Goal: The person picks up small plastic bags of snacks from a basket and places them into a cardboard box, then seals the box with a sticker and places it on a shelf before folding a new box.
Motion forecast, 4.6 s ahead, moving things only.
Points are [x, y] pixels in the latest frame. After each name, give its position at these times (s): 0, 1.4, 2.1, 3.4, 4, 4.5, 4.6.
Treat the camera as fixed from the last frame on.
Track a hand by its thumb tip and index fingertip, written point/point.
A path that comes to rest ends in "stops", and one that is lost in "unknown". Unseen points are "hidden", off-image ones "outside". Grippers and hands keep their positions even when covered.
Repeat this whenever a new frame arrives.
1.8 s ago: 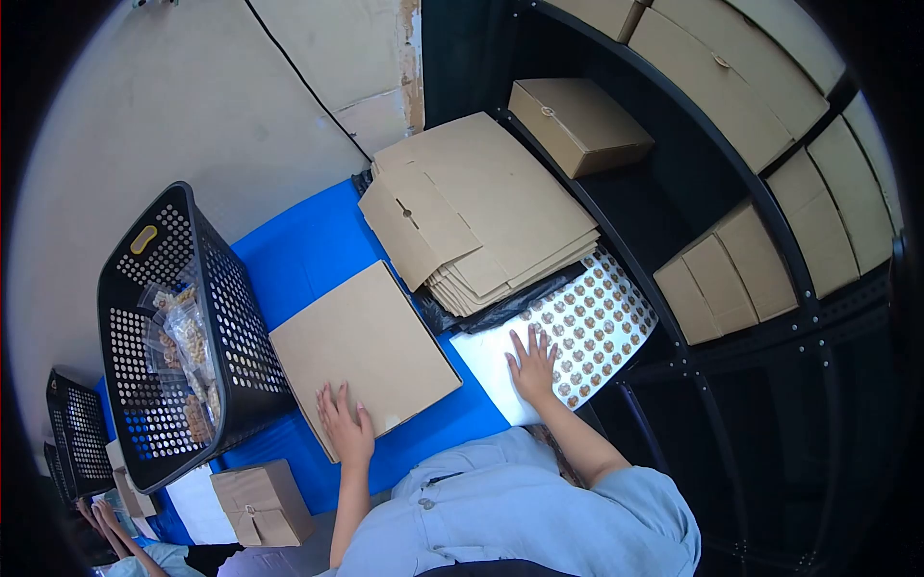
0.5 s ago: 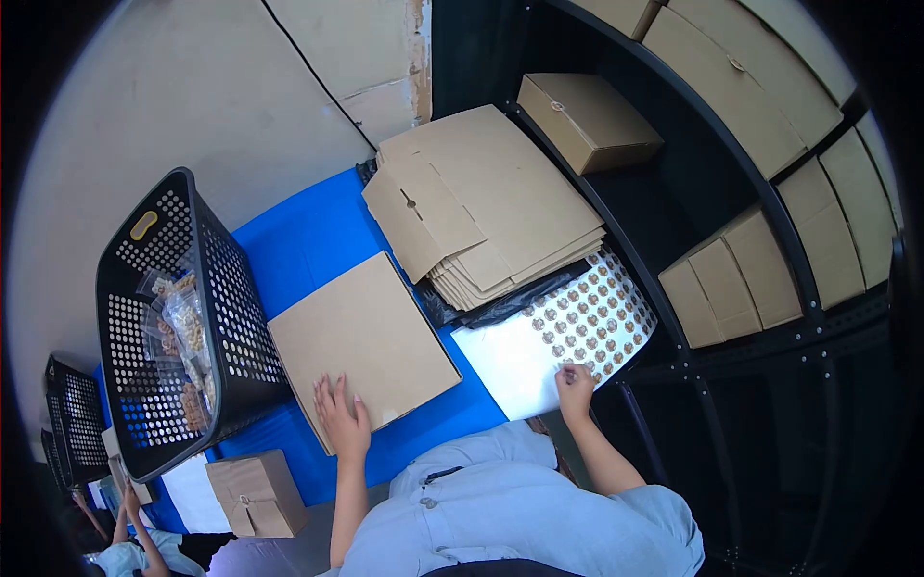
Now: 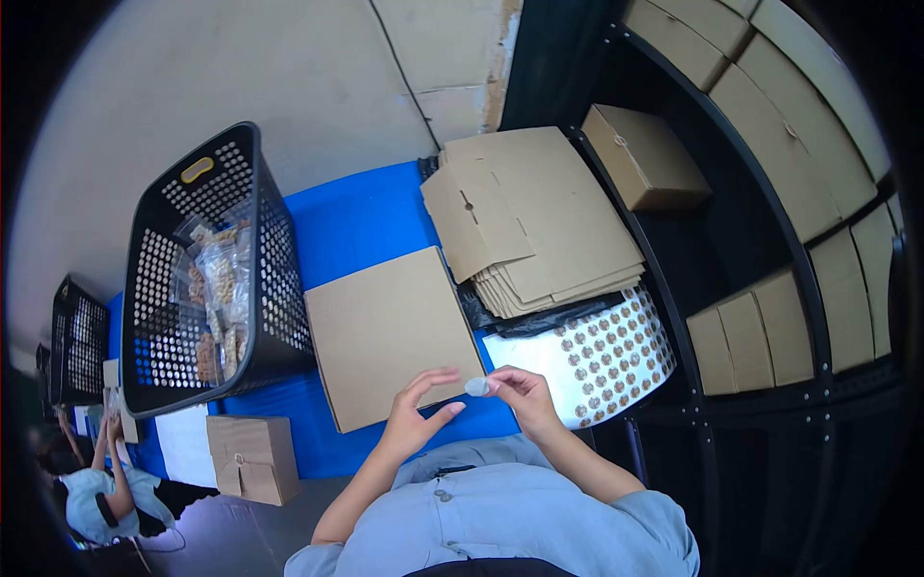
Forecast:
round printed sticker: [476, 387] [430, 390] [407, 410] stops
left hand: [457, 403]/[455, 387] [414, 411]/[415, 398] [399, 393]/[372, 365] unknown
right hand: [493, 384]/[486, 382] [439, 396]/[439, 395] [413, 411]/[421, 418] [417, 414]/[419, 417] [417, 411]/[425, 420] [415, 404]/[419, 423] [406, 409]/[416, 431]

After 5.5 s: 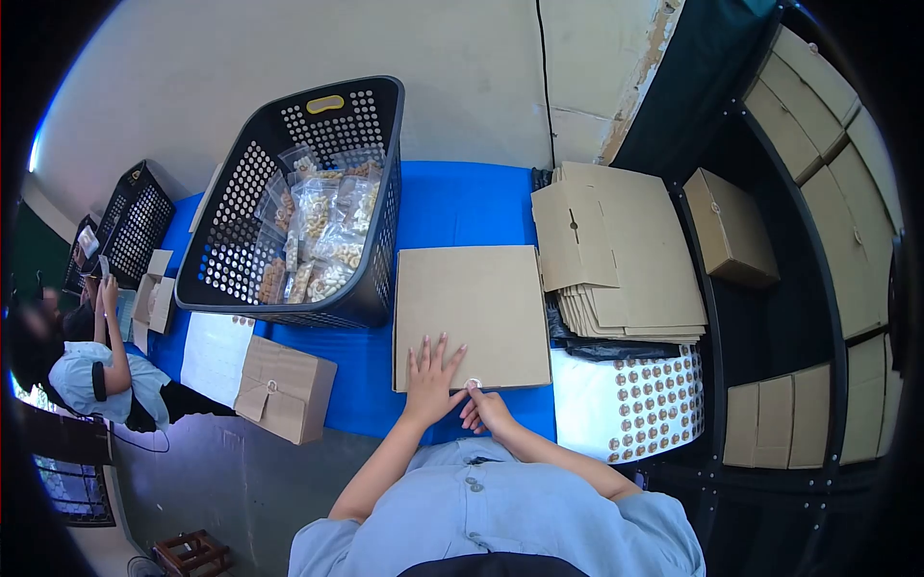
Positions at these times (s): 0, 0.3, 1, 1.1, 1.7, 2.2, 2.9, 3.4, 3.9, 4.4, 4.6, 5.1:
closed brown cardboard box: [471, 317] [471, 317] [471, 317] [471, 317] [471, 317] [473, 313] [601, 290] [706, 282] [759, 260] [766, 234] [760, 225] [760, 209]
round printed sticker: [474, 384] [473, 384] [472, 384] [473, 385] [473, 380] [476, 378] [575, 390] [673, 354] [745, 277] [757, 227] [756, 207] [750, 184]
left hand: [468, 389]/[463, 347] [470, 391]/[464, 347] [459, 394]/[467, 351] [457, 397]/[469, 352] [450, 392]/[462, 352] [408, 377]/[392, 356] [488, 361]/[474, 310] [618, 300]/[608, 248] [717, 222]/[703, 201] [719, 287]/[719, 249] [680, 378]/[704, 359] [631, 402]/[649, 389]
right hand: [469, 382]/[464, 417] [476, 377]/[465, 414] [467, 391]/[475, 418] [467, 393]/[479, 407] [495, 386]/[510, 396] [539, 359]/[544, 344] [650, 396]/[665, 367] [714, 383]/[725, 364] [749, 332]/[779, 329] [753, 276]/[780, 286] [752, 253]/[775, 260] [742, 229]/[759, 231]

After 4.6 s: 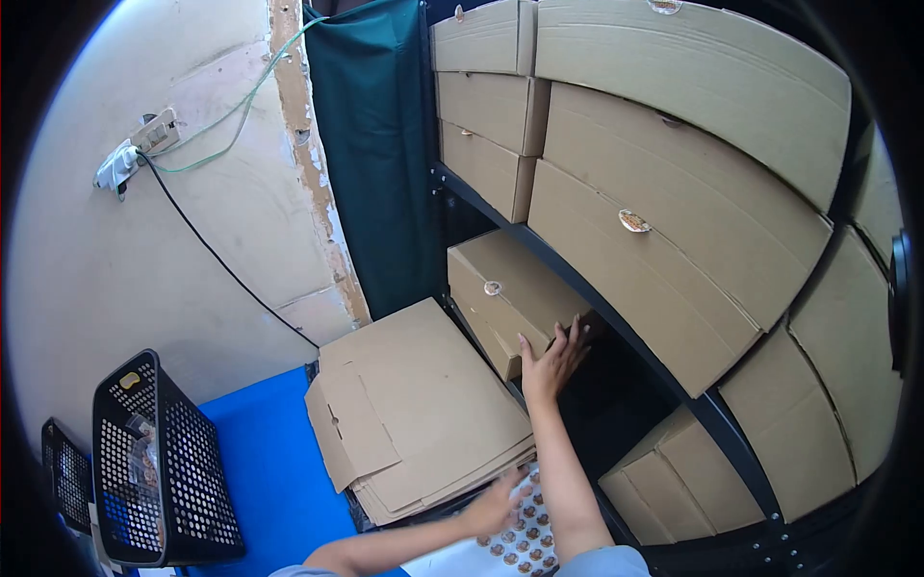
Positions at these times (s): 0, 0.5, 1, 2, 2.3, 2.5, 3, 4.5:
closed brown cardboard box: [517, 300] [515, 276] [514, 274] [513, 281] [508, 278] [508, 276] [512, 274] [515, 279]
round printed sticker: [492, 288] [478, 262] [474, 261] [478, 269] [477, 269] [477, 264] [480, 261] [485, 277]
white sheet of round stickers: [498, 544] [493, 540] [495, 538] [502, 535] [499, 532] [498, 534] [500, 530] [493, 523]
left hand: [515, 513]/[532, 483] [483, 549]/[497, 529] [481, 550]/[497, 529] [476, 552]/[493, 541] [473, 546]/[482, 525] [472, 545]/[481, 526] [471, 544]/[481, 526] [501, 496]/[510, 472]
right hand: [526, 338]/[561, 323] [503, 317]/[527, 301] [504, 320]/[524, 302] [518, 329]/[537, 308] [507, 336]/[515, 313] [479, 339]/[482, 309] [479, 337]/[477, 310] [503, 309]/[517, 283]

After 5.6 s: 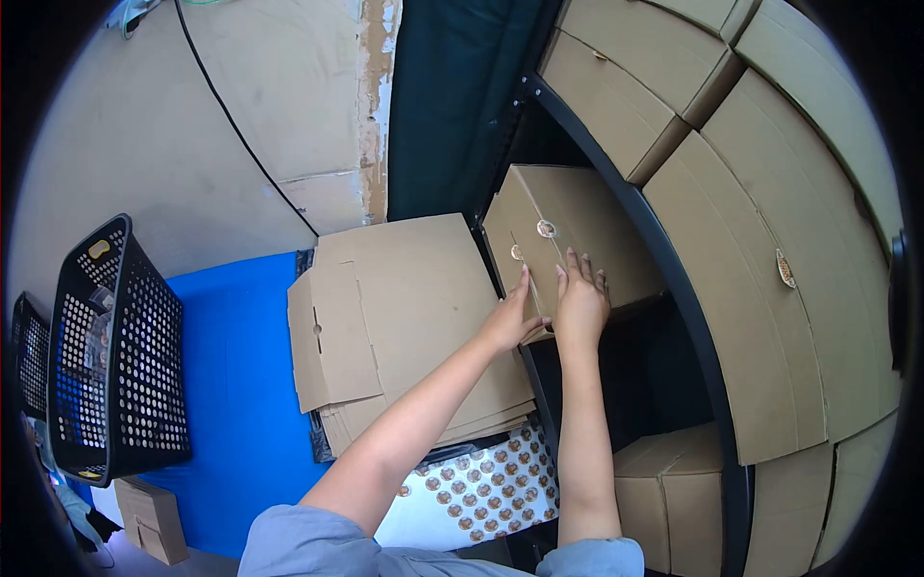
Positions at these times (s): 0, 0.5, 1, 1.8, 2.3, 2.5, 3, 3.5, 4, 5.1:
closed brown cardboard box: [577, 238] [580, 238] [578, 232] [576, 223] stops
round printed sticker: [546, 229] [543, 225] [542, 216] [539, 205] stops
flat cardboard box blank: [407, 325] [407, 325] [407, 325] [407, 325] [407, 325] [407, 325] [406, 325] [402, 328] [383, 335] [381, 297]
left hand: [549, 322]/[521, 263] [544, 338]/[528, 268] [540, 335]/[529, 265] [540, 318]/[524, 257] [478, 386]/[483, 345] [387, 382]/[371, 347] [342, 356]/[298, 340] [331, 356]/[293, 351] [298, 372]/[292, 365] [225, 383]/[274, 366]
right hand: [561, 269]/[573, 252] [560, 263]/[571, 247] [555, 254]/[568, 239] [552, 241]/[565, 227] [545, 241]/[563, 228] [544, 241]/[563, 227] [534, 270]/[547, 246] [497, 371]/[513, 359] [458, 370]/[475, 362] [495, 403]/[495, 372]

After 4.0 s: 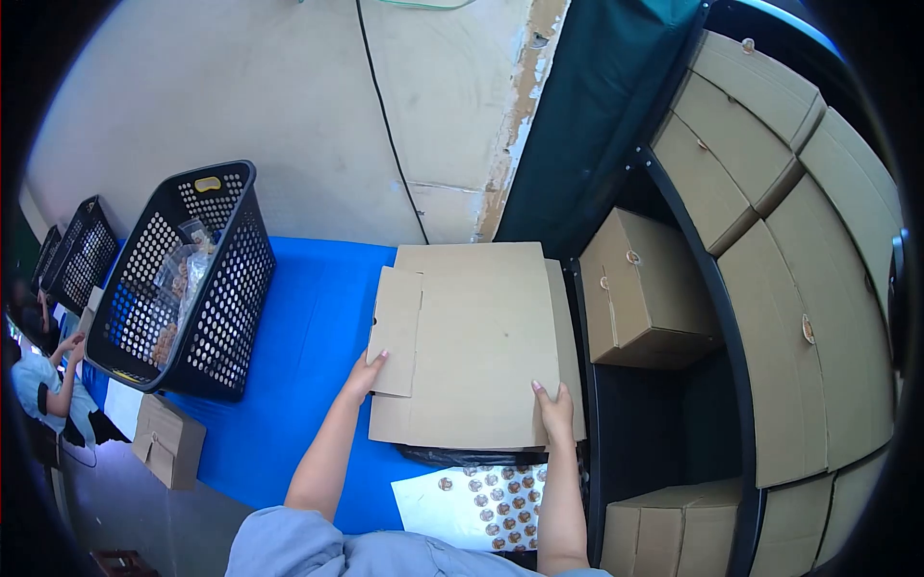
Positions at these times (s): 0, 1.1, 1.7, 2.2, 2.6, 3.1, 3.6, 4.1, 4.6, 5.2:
flat cardboard box blank: [466, 343] [481, 306] [485, 343] [482, 361] [480, 358] [478, 349] [497, 342] [472, 334] [465, 340] [458, 351]
left hand: [388, 351]/[379, 345] [332, 337]/[376, 338] [371, 333]/[385, 335] [381, 346]/[391, 353] [375, 339]/[394, 340] [395, 321]/[422, 317] [407, 328]/[435, 327] [317, 316]/[347, 302] [286, 322]/[327, 306] [272, 320]/[338, 292]
right hand: [535, 384]/[548, 383] [571, 410]/[574, 387] [580, 415]/[578, 404] [564, 418]/[565, 410] [565, 418]/[564, 411] [547, 421]/[541, 412] [556, 437]/[544, 419] [553, 437]/[553, 409] stops

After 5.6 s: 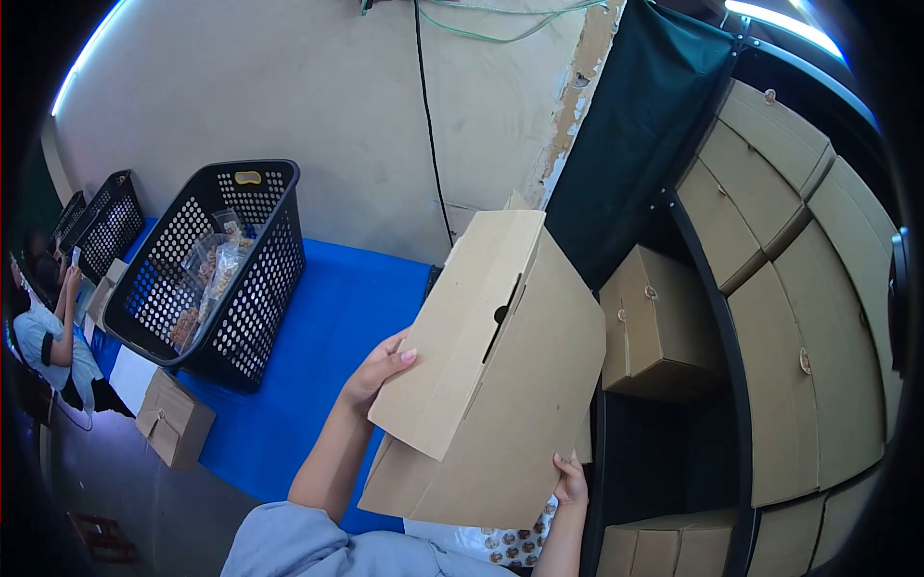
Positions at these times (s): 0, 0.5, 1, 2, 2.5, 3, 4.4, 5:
white sheet of round stickers: [491, 541] [491, 541] [491, 541] [491, 541] [491, 541] [491, 541] [491, 541] outside
left hand: [411, 348]/[434, 326] [421, 353]/[455, 329] [419, 356]/[426, 355] [445, 377]/[416, 361] [443, 367]/[406, 354] [421, 359]/[401, 362] [409, 409]/[388, 387] [399, 527]/[417, 514]
right hand: [554, 458]/[559, 434] [553, 455]/[558, 433] [565, 448]/[573, 426] [571, 405]/[586, 394] [567, 400]/[585, 410] [560, 399]/[569, 414] [578, 455]/[579, 450] [493, 515]/[517, 501]

